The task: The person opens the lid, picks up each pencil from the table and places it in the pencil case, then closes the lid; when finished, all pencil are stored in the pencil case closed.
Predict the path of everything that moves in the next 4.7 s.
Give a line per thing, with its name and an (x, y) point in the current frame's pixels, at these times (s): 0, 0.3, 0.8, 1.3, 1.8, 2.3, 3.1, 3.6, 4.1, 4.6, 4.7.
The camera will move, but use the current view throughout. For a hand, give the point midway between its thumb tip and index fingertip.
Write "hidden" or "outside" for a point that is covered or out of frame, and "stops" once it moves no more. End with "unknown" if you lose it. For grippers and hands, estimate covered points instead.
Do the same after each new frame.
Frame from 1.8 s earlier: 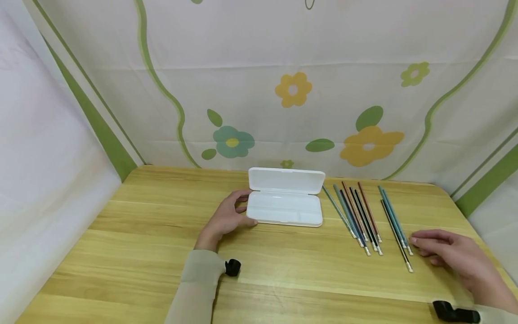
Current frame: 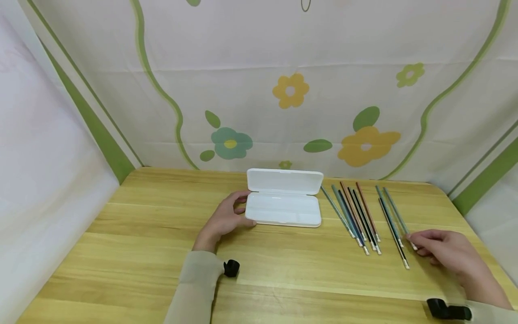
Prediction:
teal pencil: (400, 219) (403, 211) (396, 202) (376, 203) (354, 205) (340, 211) (310, 201) (291, 199) (282, 202) (280, 205) (279, 205)
right hand: (411, 238) (414, 234) (405, 230) (392, 229) (377, 232) (366, 236) (339, 211) (321, 205) (312, 203) stops

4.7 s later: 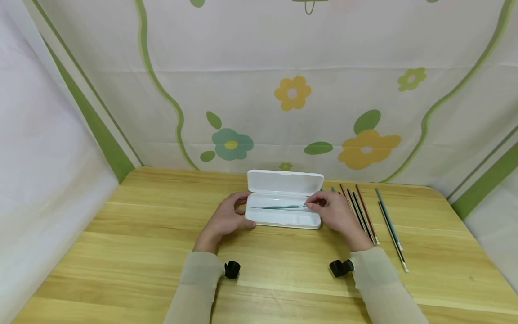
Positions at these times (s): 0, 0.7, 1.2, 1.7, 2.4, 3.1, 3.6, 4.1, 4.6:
right hand: (309, 206) (306, 209) (307, 210) (307, 211) (307, 211) (309, 207) (317, 208) (350, 220) (388, 242)

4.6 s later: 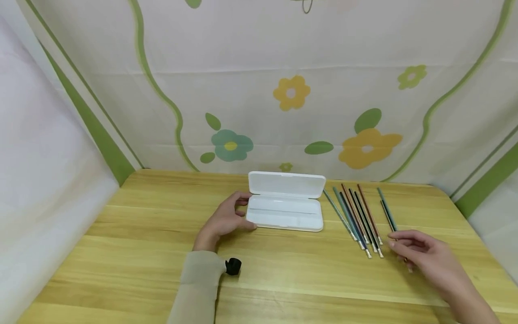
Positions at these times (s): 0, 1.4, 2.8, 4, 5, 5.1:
teal pencil: (391, 217) (391, 219) (397, 218) (379, 210) (316, 200) (309, 198)
right hand: (390, 242) (406, 246) (411, 242) (400, 236) (352, 209) (345, 206)

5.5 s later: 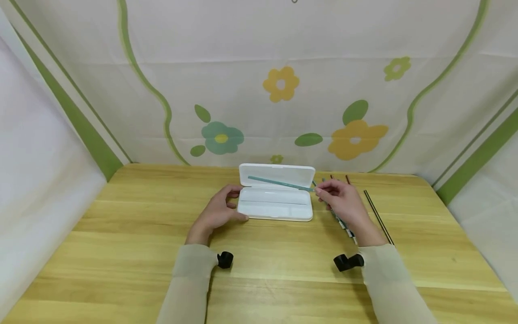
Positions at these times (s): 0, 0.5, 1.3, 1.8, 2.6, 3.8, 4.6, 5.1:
teal pencil: (282, 184) (277, 191) (274, 198) (272, 200) stops
right hand: (317, 191) (313, 194) (307, 195) (305, 199) (306, 199) (305, 202) (316, 189) (323, 187)

